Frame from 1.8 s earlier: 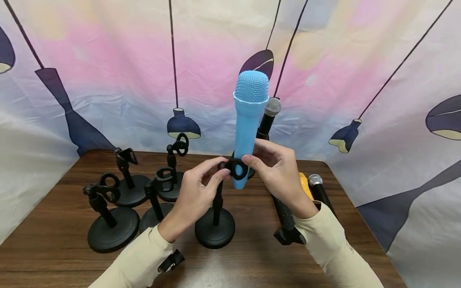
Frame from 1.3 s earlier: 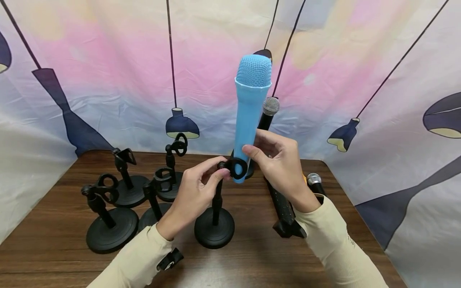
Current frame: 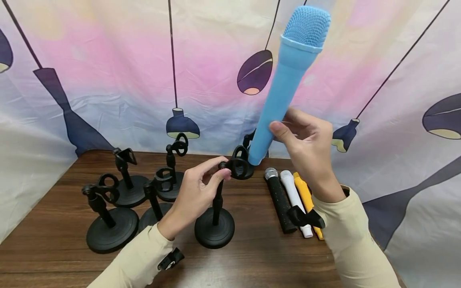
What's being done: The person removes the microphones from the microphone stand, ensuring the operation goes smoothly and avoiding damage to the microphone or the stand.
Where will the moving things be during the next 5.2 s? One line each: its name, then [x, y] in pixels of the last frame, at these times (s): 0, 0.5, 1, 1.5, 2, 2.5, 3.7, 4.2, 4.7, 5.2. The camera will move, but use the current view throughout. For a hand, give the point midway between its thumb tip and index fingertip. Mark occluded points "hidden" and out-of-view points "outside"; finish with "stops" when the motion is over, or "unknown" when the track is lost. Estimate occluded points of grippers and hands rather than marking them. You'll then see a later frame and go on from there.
light blue microphone: [283, 88] [296, 110] [310, 135] [321, 154] [330, 168] [337, 187] [342, 207] [338, 208] stops
left hand: [226, 168] [224, 167] [222, 179] [220, 191] [219, 200] [219, 202] unknown
right hand: [264, 117] [283, 129] [302, 149] [315, 161] [327, 175] [335, 191] [338, 209] [337, 210] [337, 210] [338, 200]

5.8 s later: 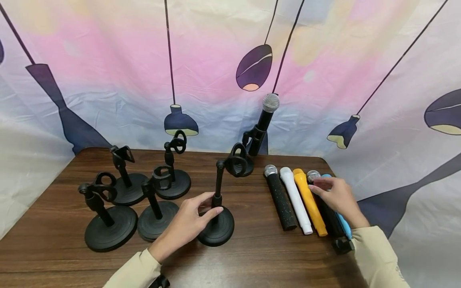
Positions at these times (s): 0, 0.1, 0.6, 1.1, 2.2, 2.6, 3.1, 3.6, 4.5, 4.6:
left hand: [216, 202] [216, 204] [217, 212] stops
right hand: [306, 185] [297, 184] [247, 192] [213, 202] [206, 201] [210, 202] stops

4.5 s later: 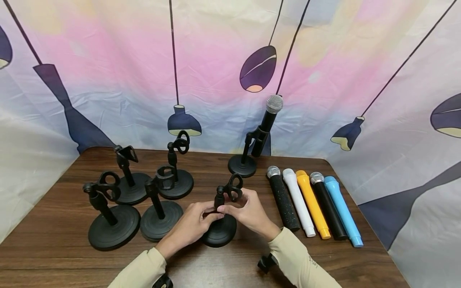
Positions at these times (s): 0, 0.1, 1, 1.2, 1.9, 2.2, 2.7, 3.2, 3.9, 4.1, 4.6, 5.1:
black microphone stand with double-ring clip: [220, 213] [220, 213] [218, 201] [218, 194] [216, 178] [215, 173] stops
left hand: [220, 210] [221, 211] [217, 204] [218, 198] [215, 181] [213, 176] [210, 177] [222, 187] [238, 162] [239, 155] [240, 151] [246, 156]
right hand: [213, 202] [214, 203] [229, 209] [232, 208] [235, 209] [235, 209] [236, 208] [241, 207] [253, 202] stops

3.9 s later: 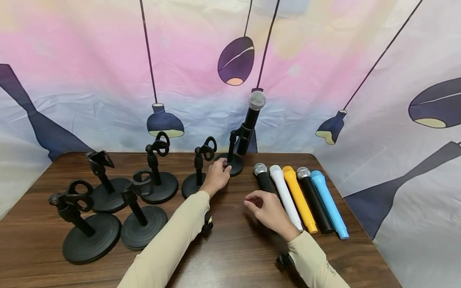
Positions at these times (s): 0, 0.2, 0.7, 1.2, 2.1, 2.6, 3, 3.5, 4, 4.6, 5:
black microphone with silver mesh head: [249, 123] [249, 123] [249, 123] [251, 127] [259, 146] [258, 156] [253, 165] [240, 173] [230, 177] [222, 179] [220, 179]
black microphone stand with U-shaped clip: [231, 150] [231, 150] [231, 150] [234, 157] [238, 178] [236, 190] [228, 200] [218, 208] [207, 214] [200, 217] [199, 217]
left hand: [223, 162] [224, 154] [225, 150] [231, 155] [235, 179] [234, 191] [227, 202] [217, 209] [206, 214] [201, 214] [198, 204]
right hand: [239, 202] [241, 201] [241, 201] [241, 201] [254, 197] [256, 197] [254, 197] [250, 196] [241, 196] [231, 193] [219, 186]

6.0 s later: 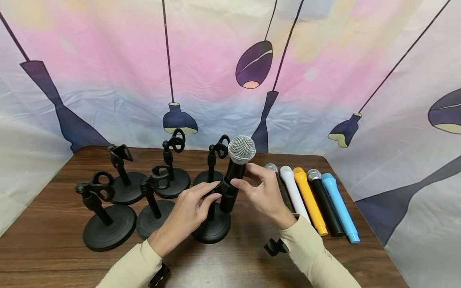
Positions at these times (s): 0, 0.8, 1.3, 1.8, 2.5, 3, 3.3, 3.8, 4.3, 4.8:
black microphone with silver mesh head: [234, 174] [237, 170] [237, 170] [239, 167] [240, 166] [240, 164] [240, 162] [240, 160] [242, 152] [244, 145]
right hand: [225, 176] [229, 173] [230, 177] [230, 176] [231, 176] [231, 176] [231, 174] [230, 173] [231, 167] [235, 156]

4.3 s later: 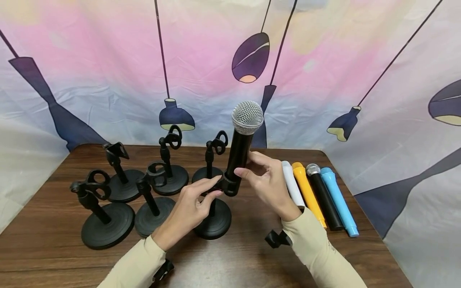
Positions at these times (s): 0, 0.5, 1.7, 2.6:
black microphone with silver mesh head: [239, 149] [241, 141] [263, 140] [256, 184]
black microphone stand with U-shaped clip: [212, 207] [212, 207] [211, 207] [203, 204]
left hand: [216, 185] [216, 185] [213, 189] [204, 187]
right hand: [228, 163] [232, 153] [254, 149] [250, 186]

